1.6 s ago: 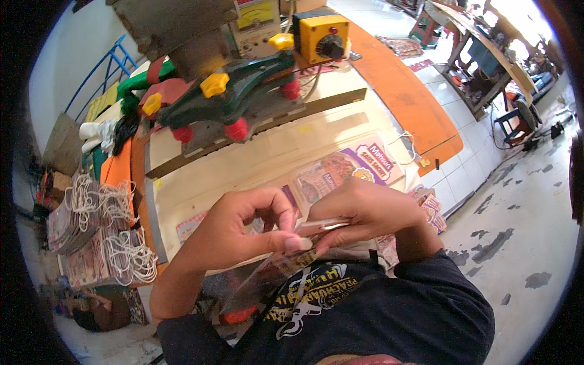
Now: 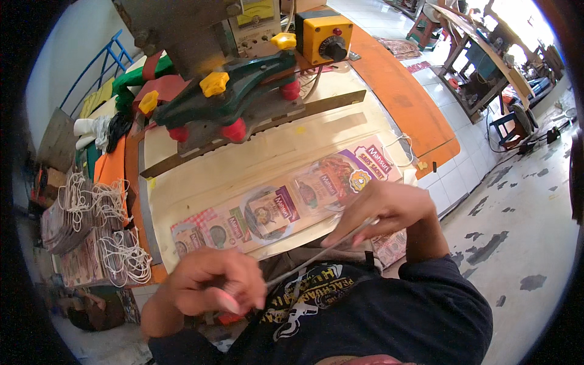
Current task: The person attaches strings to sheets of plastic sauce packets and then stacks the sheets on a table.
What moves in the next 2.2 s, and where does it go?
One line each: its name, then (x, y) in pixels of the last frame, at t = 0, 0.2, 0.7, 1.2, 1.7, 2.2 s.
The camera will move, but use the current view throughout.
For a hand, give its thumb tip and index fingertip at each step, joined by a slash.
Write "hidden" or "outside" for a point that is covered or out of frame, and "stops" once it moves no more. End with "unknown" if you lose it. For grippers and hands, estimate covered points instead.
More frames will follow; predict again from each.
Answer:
long printed plastic sauce packet sheet: (321, 253) (348, 223) (387, 231) (416, 203) (434, 215) (392, 174)
left hand: (228, 301)/(225, 288) (128, 255)/(131, 254) (46, 274)/(52, 278) unknown
right hand: (357, 246)/(335, 238) (430, 165)/(419, 151) (482, 133)/(475, 131) (488, 136)/(481, 131) (498, 127)/(491, 123) (481, 103)/(472, 97)

